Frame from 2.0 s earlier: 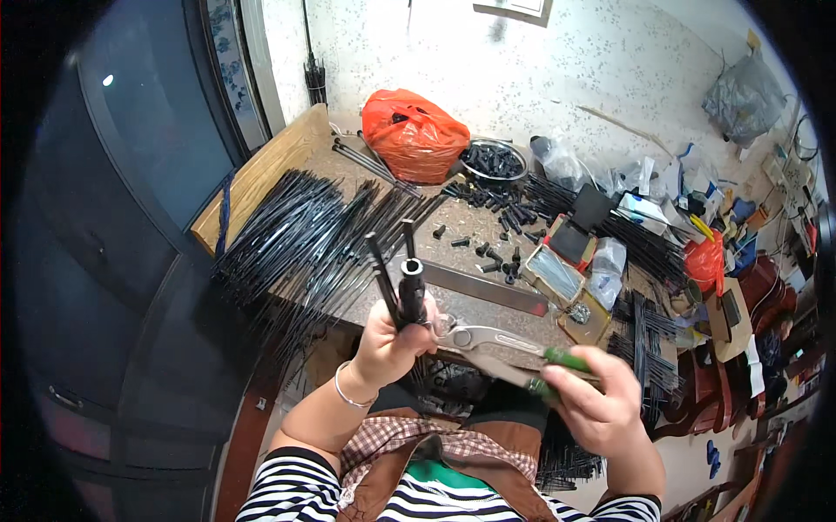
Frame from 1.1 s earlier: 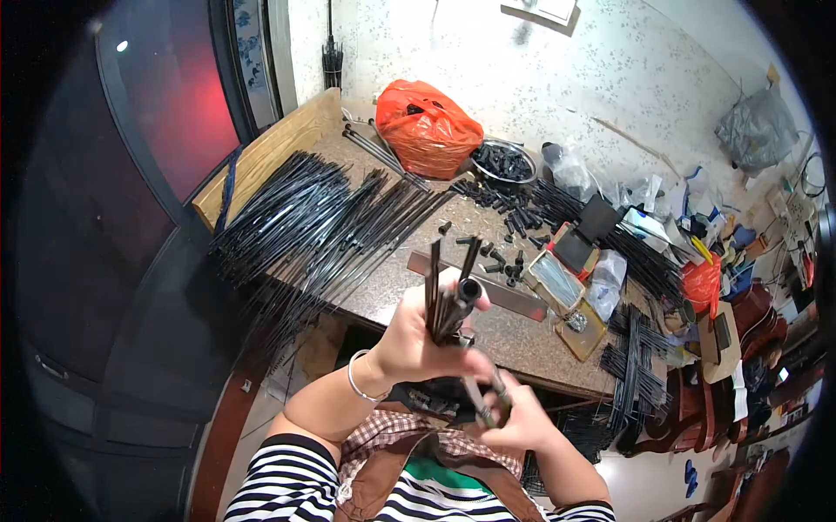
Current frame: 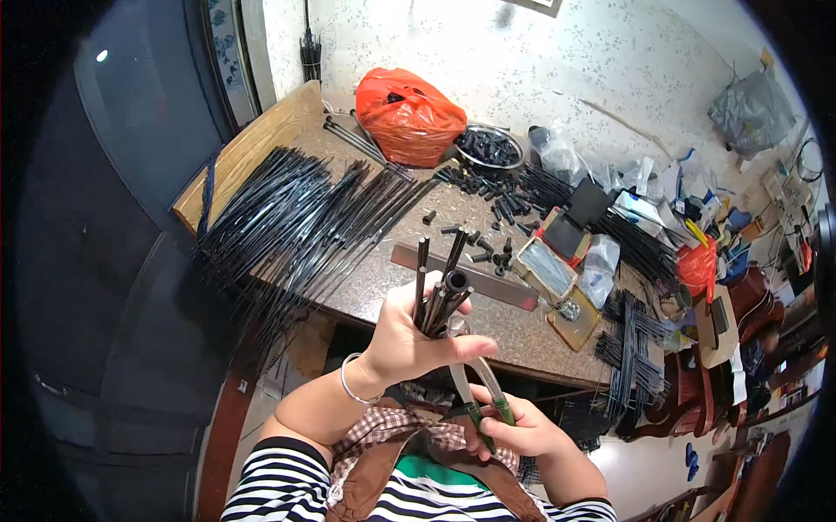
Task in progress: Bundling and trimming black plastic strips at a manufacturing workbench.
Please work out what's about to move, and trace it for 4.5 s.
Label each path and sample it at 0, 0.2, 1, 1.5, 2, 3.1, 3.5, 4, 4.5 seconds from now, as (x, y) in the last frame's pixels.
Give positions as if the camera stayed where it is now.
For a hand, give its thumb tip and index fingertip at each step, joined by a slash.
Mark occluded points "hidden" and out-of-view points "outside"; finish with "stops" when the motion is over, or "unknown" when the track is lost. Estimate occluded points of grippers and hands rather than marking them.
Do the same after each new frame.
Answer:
green-handled pincers: (477, 389) (461, 391) (551, 279) (608, 278) (548, 278) (601, 327) (609, 354) (469, 377) (493, 365)
bundle of black umbrella ribs: (439, 305) (475, 291) (510, 262) (478, 273) (487, 275) (514, 348) (511, 352) (410, 286) (426, 306)
left hand: (498, 367)/(469, 332) (516, 332)/(503, 306) (548, 299)/(539, 267) (524, 313)/(512, 281) (525, 312)/(519, 281) (550, 390)/(540, 325) (540, 406)/(540, 325) (469, 357)/(462, 296) (473, 346)/(449, 325)
right hand: (491, 440)/(466, 402) (488, 417)/(480, 415) (598, 297)/(598, 282) (605, 291)/(612, 290) (591, 300)/(593, 288) (531, 371)/(549, 356) (521, 373)/(552, 340) (482, 429)/(466, 402) (505, 421)/(493, 386)

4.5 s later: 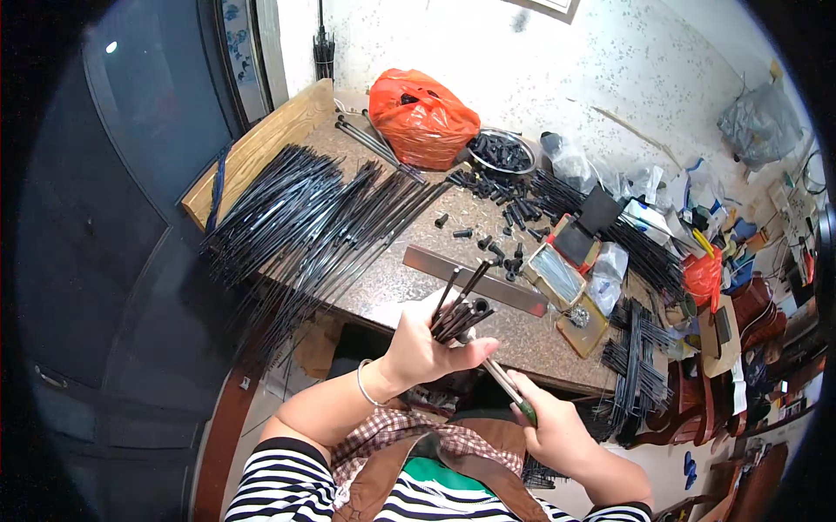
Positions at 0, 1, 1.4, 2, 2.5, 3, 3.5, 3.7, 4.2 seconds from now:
green-handled pincers: (503, 378) (488, 413) (534, 357) (550, 341) stops
bundle of black umbrella ribs: (457, 320) (439, 345) (435, 355) (493, 359) (517, 389) (570, 339) (612, 310) (606, 333) (525, 418)
black plastic cap: hidden hidden hidden hidden hidden hidden hidden (578, 260) (552, 378)
left hand: (500, 360)/(479, 339) (506, 393)/(481, 370) (486, 391)/(466, 385) (332, 318)/(363, 341) (482, 401)/(466, 404) (576, 355)/(573, 345) (555, 267)/(552, 260) (580, 270)/(585, 263) (544, 387)/(551, 377)
right hand: (522, 434)/(512, 399) (490, 452)/(491, 409) (546, 400)/(564, 387) (628, 412)/(626, 357) (607, 379)/(596, 370) (601, 344)/(606, 339) (653, 301)/(646, 297) (649, 315)/(643, 310) (558, 405)/(562, 388)

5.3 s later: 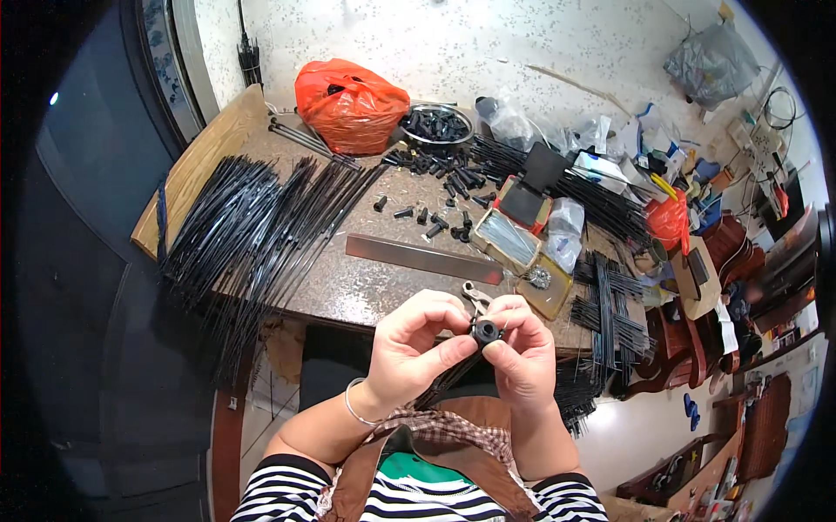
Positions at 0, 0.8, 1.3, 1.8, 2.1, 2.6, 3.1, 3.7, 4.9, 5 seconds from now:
green-handled pincers: (481, 300) (481, 300) (481, 300) (485, 325) (470, 356) (434, 390) (441, 394) (453, 377) (451, 366) (459, 358)
bundle of black umbrella ribs: (455, 372) (444, 410) (411, 358) (374, 325) (370, 327) (357, 340) (340, 363) (329, 352) (436, 300) (445, 295)
black plastic cap: (486, 333) (461, 359) (408, 350) (383, 330) (369, 317) (354, 326) (338, 346) (329, 336) (429, 290) (436, 285)
left hand: (481, 359)/(471, 335) (458, 382)/(491, 379) (453, 390)/(451, 368) (382, 310)/(443, 310) (368, 301)/(416, 291) (398, 335)/(421, 310) (419, 421)/(389, 313) (402, 414)/(377, 317) (484, 300)/(470, 270) (491, 295)/(474, 264)
right hand: (498, 360)/(501, 334) (473, 397)/(525, 316) (509, 367)/(511, 352) (504, 397)/(504, 378) (519, 423)/(523, 409) (457, 456)/(447, 434) (451, 453)/(444, 418) (470, 426)/(463, 403) (466, 397)/(458, 389) (471, 390)/(465, 382)

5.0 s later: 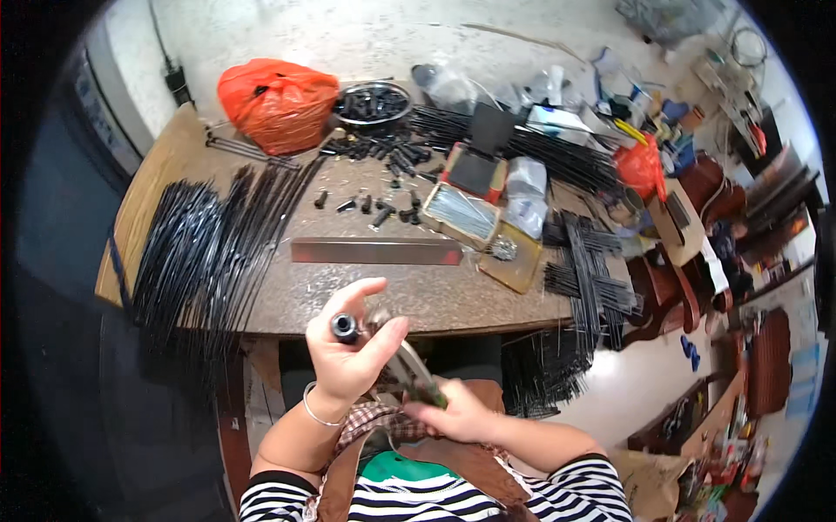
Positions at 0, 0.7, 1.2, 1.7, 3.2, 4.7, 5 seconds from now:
green-handled pincers: (411, 372) (475, 223) (552, 242) (525, 306) (400, 399) (415, 339) (434, 305)
bundle of black umbrella ribs: (355, 335) (360, 310) (394, 358) (382, 418) (243, 425) (254, 435) (277, 439)
black plastic cap: (344, 326) (358, 303) (395, 351) (378, 406) (237, 415) (250, 428) (274, 432)
left hand: (411, 327)/(387, 291) (424, 321)/(400, 275) (452, 381)/(443, 322) (447, 440)/(411, 356) (304, 452)/(284, 412) (319, 460)/(287, 402) (331, 458)/(332, 412)
right hand: (417, 419)/(412, 408) (512, 264)/(513, 246) (498, 304)/(516, 289) (414, 433)/(438, 403) (385, 476)/(361, 437) (414, 433)/(406, 393) (456, 361)/(477, 335)

